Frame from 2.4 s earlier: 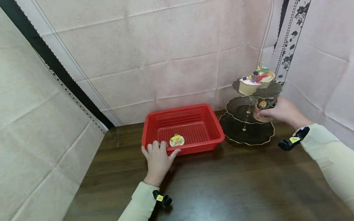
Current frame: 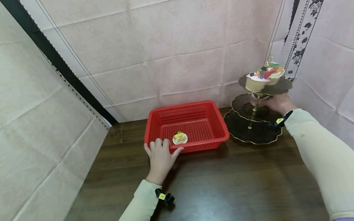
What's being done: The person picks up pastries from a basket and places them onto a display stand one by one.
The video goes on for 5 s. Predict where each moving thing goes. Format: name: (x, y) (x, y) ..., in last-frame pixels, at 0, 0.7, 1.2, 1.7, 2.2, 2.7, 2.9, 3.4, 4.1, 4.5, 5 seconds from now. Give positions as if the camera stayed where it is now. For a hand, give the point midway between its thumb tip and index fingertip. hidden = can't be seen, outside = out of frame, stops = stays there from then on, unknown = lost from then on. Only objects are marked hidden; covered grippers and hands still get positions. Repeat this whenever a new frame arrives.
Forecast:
cream cupcake with yellow topping: (180, 139) (180, 139) (180, 139) (180, 139) (180, 139) (180, 139) (180, 139) (180, 139) (180, 139) (180, 139) (185, 132)
right hand: (259, 92) (259, 95) (269, 96) (270, 106) (234, 113) (200, 122) (192, 124) (181, 133) (178, 138) (179, 138) (183, 132)

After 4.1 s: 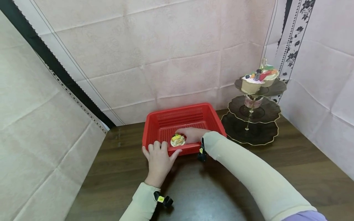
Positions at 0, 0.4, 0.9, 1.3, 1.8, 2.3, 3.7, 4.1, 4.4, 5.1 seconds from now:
cream cupcake with yellow topping: (178, 141) (178, 141) (182, 134) (191, 125) (203, 114) (217, 109) (249, 109) stops
right hand: (176, 140) (176, 140) (180, 134) (188, 123) (201, 111) (218, 107) (249, 106) stops

